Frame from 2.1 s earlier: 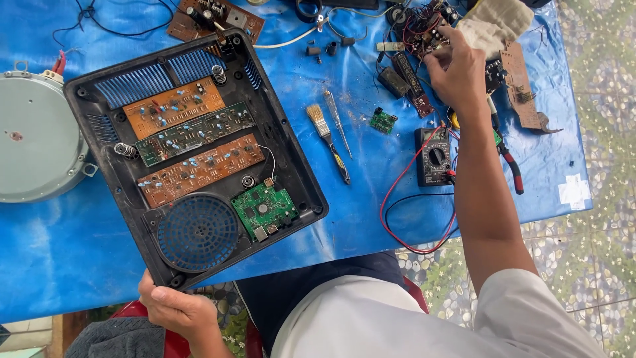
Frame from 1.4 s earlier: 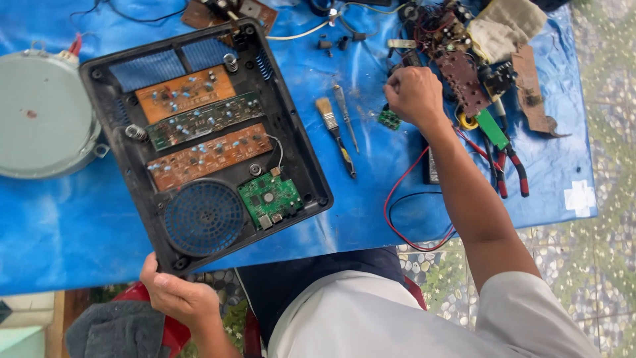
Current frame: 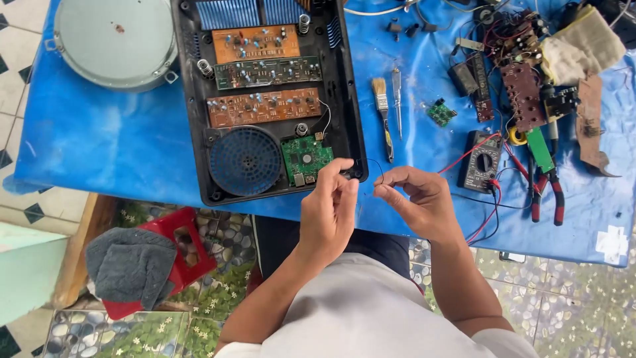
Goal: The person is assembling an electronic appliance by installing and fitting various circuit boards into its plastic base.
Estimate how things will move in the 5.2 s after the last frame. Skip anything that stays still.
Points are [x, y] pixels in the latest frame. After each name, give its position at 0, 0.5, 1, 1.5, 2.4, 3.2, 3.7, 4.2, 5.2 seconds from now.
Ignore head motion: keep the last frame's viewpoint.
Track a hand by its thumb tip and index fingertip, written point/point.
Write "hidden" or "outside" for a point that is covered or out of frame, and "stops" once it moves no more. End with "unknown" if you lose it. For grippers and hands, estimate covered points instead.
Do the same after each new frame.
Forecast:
long dark green circuit board: [268, 73] [268, 73] [268, 73] [268, 73] [255, 74] [260, 80] [256, 74] [255, 72] [263, 72]
short thin black wire: [374, 162] [348, 180] [346, 197] [345, 213] hidden hidden hidden hidden hidden
left hand: [351, 181]/[353, 165] [344, 183]/[346, 205] [295, 193]/[303, 207] [334, 221]/[331, 237] [298, 234]/[300, 234] [289, 235]/[291, 236] [284, 239]/[287, 240] [280, 241]/[280, 243] [298, 227]/[300, 229]
right hand: [376, 189]/[376, 185] [356, 196]/[349, 198] [373, 190]/[374, 186] [355, 206]/[357, 205] [244, 83]/[230, 53] [246, 87]/[245, 74] [246, 76]/[250, 66] [248, 75]/[254, 65] [321, 94]/[308, 81]

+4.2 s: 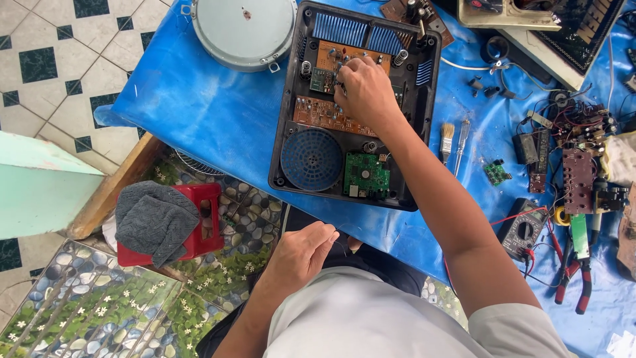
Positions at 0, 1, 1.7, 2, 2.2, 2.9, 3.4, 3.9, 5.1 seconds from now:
long dark green circuit board: [343, 85] [357, 87] stops
short thin black wire: hidden hidden [365, 227] [366, 226] [369, 225] [380, 228] [378, 224] [374, 226] [482, 155]
left hand: [334, 238]/[331, 241] [349, 231]/[348, 234] [360, 224]/[360, 234] [361, 227]/[362, 238] [362, 226]/[363, 237] [369, 236]/[369, 234] [363, 233]/[365, 231] [365, 232]/[363, 234] [343, 229]/[337, 233]
right hand: [337, 85]/[344, 78] [412, 122]/[406, 107] [371, 231]/[364, 223] [374, 225]/[367, 221] [375, 225]/[369, 220] [392, 229]/[393, 223] [393, 234]/[392, 213] [381, 233]/[377, 219] [482, 160]/[480, 166]

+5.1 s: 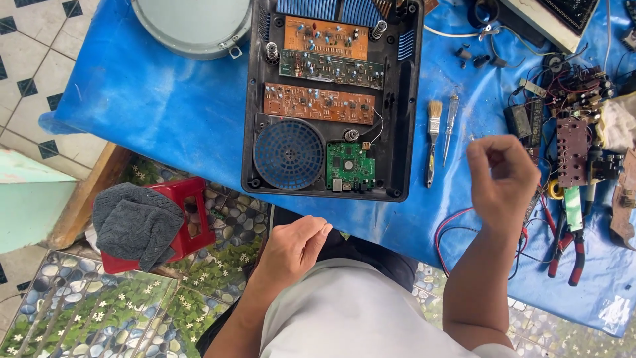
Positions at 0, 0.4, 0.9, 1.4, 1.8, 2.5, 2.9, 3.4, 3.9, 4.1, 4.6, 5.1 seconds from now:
long dark green circuit board: [331, 69] [331, 69] [324, 64] [332, 77] [341, 189] [371, 197] [376, 208] [376, 204] [376, 201] [373, 196] [375, 199] [373, 205]
left hand: [327, 231]/[322, 236] [320, 232]/[313, 245] [299, 242]/[294, 257] [269, 222]/[289, 223] [319, 194]/[337, 180] [350, 176]/[365, 183] [359, 181]/[375, 197] [360, 183]/[371, 197] [361, 186]/[371, 194] [358, 187]/[366, 190] [367, 197]/[370, 190] [358, 199]/[365, 198]
right hand: [474, 144]/[472, 151] [422, 106]/[422, 93] [319, 79]/[324, 66] [352, 78]/[347, 83] [359, 177]/[354, 181] [387, 185]/[380, 186] [397, 186]/[382, 171] [398, 180]/[381, 152] [401, 180]/[405, 176] [389, 175]/[388, 169] [393, 186]/[395, 182] [393, 190]/[394, 188]

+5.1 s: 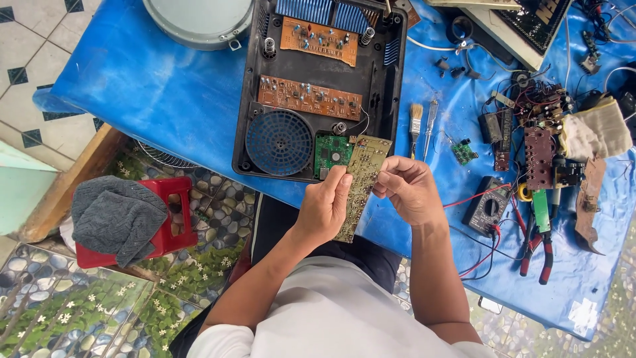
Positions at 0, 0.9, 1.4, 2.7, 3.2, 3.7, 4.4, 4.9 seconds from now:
long dark green circuit board: [359, 188] [361, 183] [362, 180] [347, 162] [355, 160] [361, 163] stops
left hand: [344, 180]/[352, 181] [349, 182]/[355, 177] [351, 182]/[355, 174] [329, 154]/[342, 153] [347, 170]/[349, 156] stops
right hand: [377, 175]/[378, 174] [375, 169]/[378, 172] [376, 170]/[377, 169] [363, 191]/[368, 179] [354, 177]/[358, 175] [357, 175]/[362, 171] [360, 176]/[360, 172] [370, 174]/[365, 170]

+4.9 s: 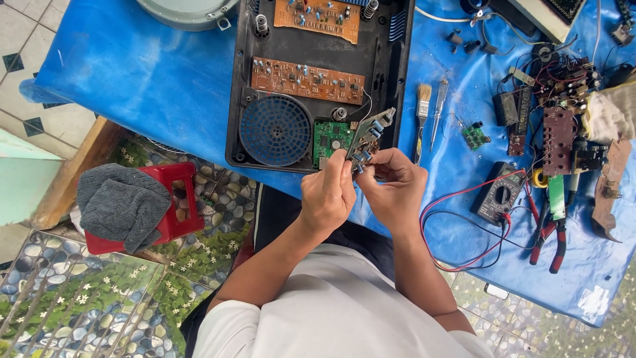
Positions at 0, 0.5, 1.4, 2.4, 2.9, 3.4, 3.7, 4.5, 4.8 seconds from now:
long dark green circuit board: [362, 155] [359, 156] [342, 147] [359, 153] [360, 153] [360, 153] [357, 151] [352, 153] [357, 154]
left hand: [345, 165]/[351, 153] [341, 166]/[346, 151] [314, 142]/[331, 139] [343, 161]/[347, 149] [343, 159]/[346, 148] [343, 158]/[348, 146] [340, 157]/[345, 145] [329, 156]/[339, 145] [338, 158]/[343, 147]
right hand: [371, 167]/[367, 163] [361, 170]/[364, 169] [362, 167]/[362, 166] [354, 170]/[359, 173] [356, 169]/[358, 171] [358, 169]/[361, 172] [357, 171]/[362, 174] [346, 184]/[357, 177] [350, 178]/[358, 178]

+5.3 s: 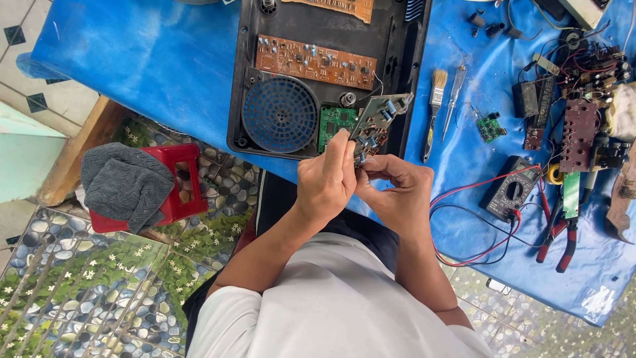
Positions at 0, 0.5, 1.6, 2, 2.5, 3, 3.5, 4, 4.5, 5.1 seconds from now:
left hand: [350, 147]/[352, 133] [348, 145]/[352, 134] [355, 149]/[357, 136] [355, 147]/[358, 135] [343, 135]/[351, 129] [336, 137]/[343, 129] [356, 145]/[358, 135] [360, 147]/[361, 137] [348, 143]/[355, 133] [351, 146]/[356, 135]
right hand: [357, 169]/[362, 170] [360, 167]/[366, 170] [364, 167]/[367, 170] [363, 168]/[365, 169] [355, 174]/[363, 172] [350, 180]/[358, 170] [352, 170]/[365, 171] [353, 169]/[364, 170] [360, 175]/[365, 171] [351, 178]/[365, 172]

